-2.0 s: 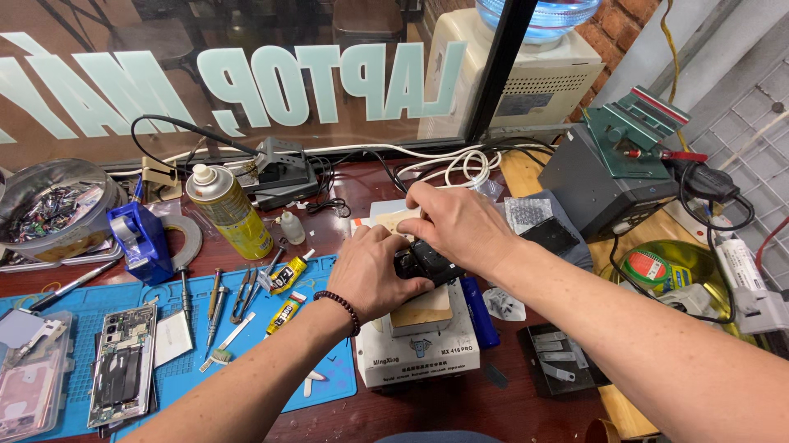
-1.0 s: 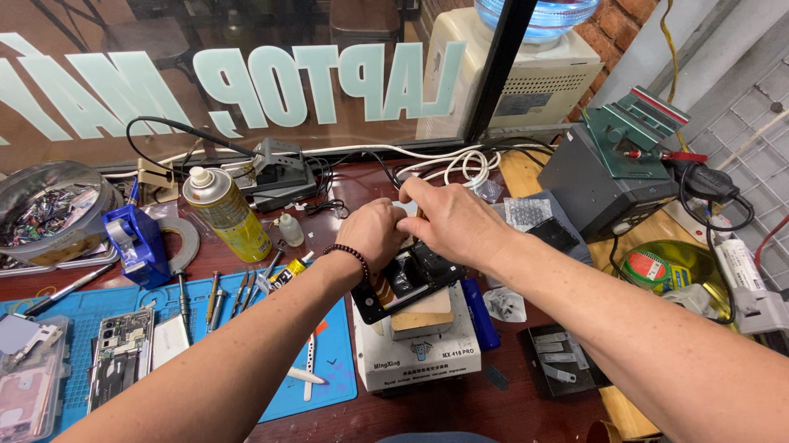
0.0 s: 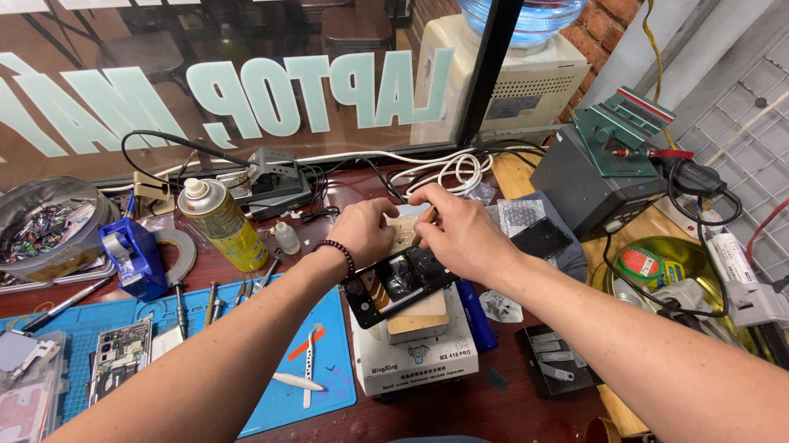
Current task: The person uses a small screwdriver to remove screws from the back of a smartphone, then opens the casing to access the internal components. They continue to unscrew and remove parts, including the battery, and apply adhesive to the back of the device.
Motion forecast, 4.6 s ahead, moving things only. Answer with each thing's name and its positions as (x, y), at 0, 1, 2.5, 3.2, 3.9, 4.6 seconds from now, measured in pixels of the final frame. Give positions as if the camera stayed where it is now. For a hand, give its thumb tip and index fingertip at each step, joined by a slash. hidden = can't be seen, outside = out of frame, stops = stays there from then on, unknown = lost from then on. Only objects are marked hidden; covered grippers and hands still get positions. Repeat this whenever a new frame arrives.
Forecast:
gold precision screwdriver: (454, 186) (455, 193) (443, 185) (440, 191) (439, 191) (438, 197)
left hand: (391, 225)/(395, 216) (390, 215)/(397, 212) (384, 209)/(389, 200) (381, 212)/(385, 207) (382, 213)/(387, 208) (386, 213)/(394, 212)
right hand: (418, 223)/(415, 204) (448, 186)/(452, 169) (439, 178)/(442, 160) (435, 187)/(436, 167) stops

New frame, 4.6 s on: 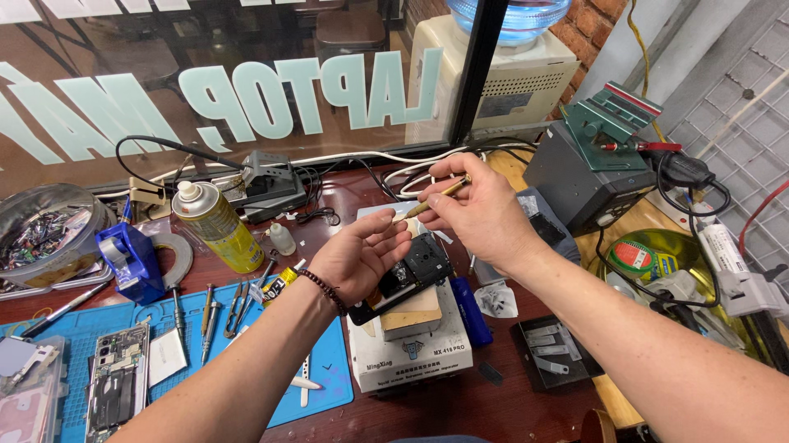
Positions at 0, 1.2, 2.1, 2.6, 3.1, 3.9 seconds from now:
gold precision screwdriver: (435, 199) (446, 228) hidden hidden (414, 209) (417, 214)
left hand: (384, 216)/(393, 215) (406, 270)/(403, 255) (404, 273)/(404, 256) (403, 271)/(403, 256) (402, 271)/(402, 256) (379, 235)/(382, 223)
right hand: (432, 195)/(431, 175) (447, 223)/(453, 207) (401, 220)/(409, 204) (405, 221)/(414, 204) (401, 219)/(403, 197) (411, 217)/(411, 197)

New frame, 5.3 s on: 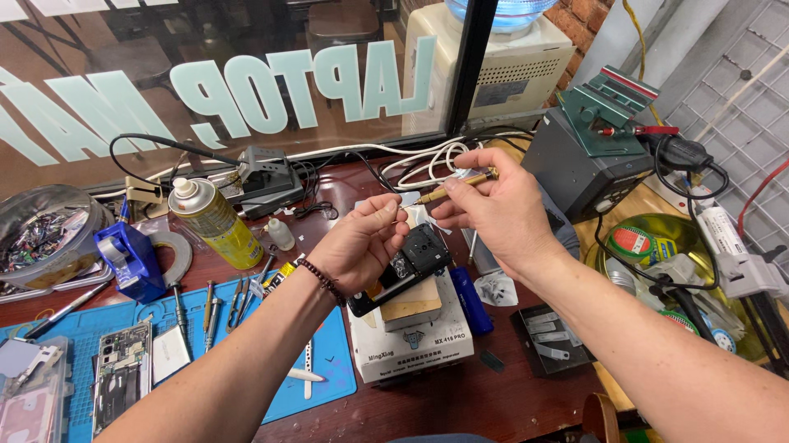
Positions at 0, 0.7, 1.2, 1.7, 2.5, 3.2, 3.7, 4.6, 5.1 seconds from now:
gold precision screwdriver: (454, 186) (454, 192) (475, 211) (469, 226) (457, 226) (454, 220) (456, 219) (452, 221) (403, 202)
black opened smartphone: (399, 268) (399, 268) (415, 268) (414, 255) (414, 254) (413, 254) stops
left hand: (389, 205)/(393, 201) (398, 212)/(402, 209) (434, 237)/(430, 234) (420, 287)/(427, 256) (420, 284)/(427, 256) (419, 284)/(428, 256) (417, 282)/(425, 256) (417, 283)/(421, 256) (415, 284)/(412, 255)
right hand: (451, 182)/(453, 165) (451, 189)/(452, 170) (467, 211)/(470, 192) (466, 226)/(468, 209) (447, 235)/(450, 213) (447, 229)/(441, 200) (445, 228)/(444, 205) (441, 233)/(448, 206) (397, 201)/(402, 186)

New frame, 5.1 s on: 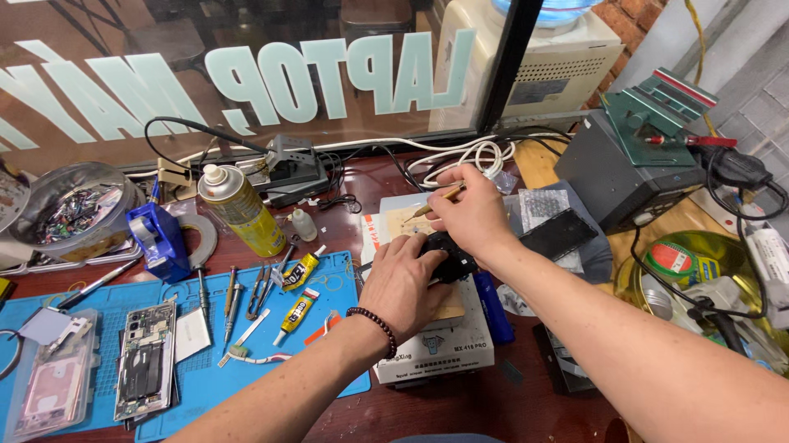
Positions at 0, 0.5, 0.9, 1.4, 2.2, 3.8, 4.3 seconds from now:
gold precision screwdriver: (438, 201) (444, 206) (450, 210) (451, 209) (479, 191) (452, 202) (491, 189)
black opened smartphone: (439, 261) (421, 273) (421, 273) (421, 273) (438, 261) stops
left hand: (446, 289)/(444, 258) (402, 231)/(392, 212) (411, 231)/(402, 228) (411, 232)/(403, 231) (445, 292)/(440, 249) (442, 297)/(437, 254) (442, 299)/(434, 256)
right hand: (431, 199)/(437, 184) (443, 202)/(451, 188) (448, 204)/(455, 189) (446, 206)/(454, 189) (474, 194)/(475, 172) (448, 205)/(443, 183) (486, 188)/(489, 171)

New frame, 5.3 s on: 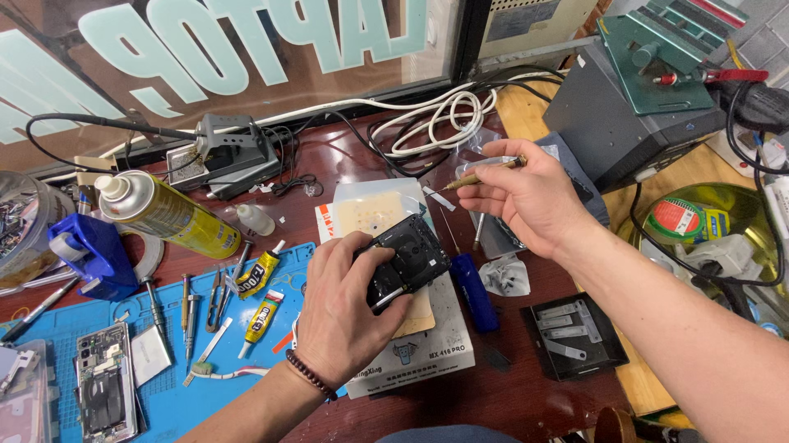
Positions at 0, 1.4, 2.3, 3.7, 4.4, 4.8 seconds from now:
gold precision screwdriver: (483, 174) (459, 233) (446, 232) (434, 229) (420, 204) (400, 212)
black opened smartphone: (399, 262) (395, 249) (396, 243) (395, 240) (390, 241) (364, 276)
left hand: (403, 302)/(386, 251) (406, 286)/(389, 243) (407, 284)/(389, 242) (401, 282)/(372, 251) (397, 276)/(362, 237) (258, 243)/(263, 243)
right hand: (483, 166)/(484, 148) (455, 230)/(457, 203) (422, 248)/(438, 218) (421, 240)/(430, 210) (408, 208)/(418, 169) (384, 212)/(398, 183)

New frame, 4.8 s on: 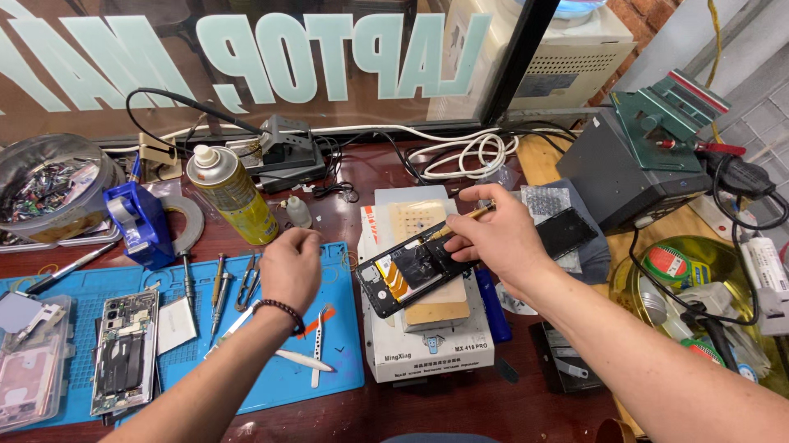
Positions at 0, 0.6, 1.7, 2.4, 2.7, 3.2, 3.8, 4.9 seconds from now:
gold precision screwdriver: (461, 223) (450, 229) (452, 240) (467, 227) (433, 195) (424, 205) (465, 178) (464, 205)
yellow and black T-7000 glue tube: (297, 268) (290, 272) (242, 298) stops
tiny red and white piece: hidden hidden hidden hidden (345, 223) (367, 226) hidden hidden
left hand: (316, 237)/(317, 239) (276, 289)/(273, 272) (295, 312)/(294, 309) (316, 270)/(312, 276) (331, 232)/(340, 241) (354, 229)/(365, 243) (407, 210)/(405, 221) (421, 236)/(444, 236)
right hand: (451, 220)/(459, 199) (443, 226)/(449, 211) (446, 237)/(449, 220) (458, 222)/(462, 203) (426, 195)/(435, 166) (413, 201)/(421, 173) (457, 177)/(465, 152) (459, 208)/(454, 189)

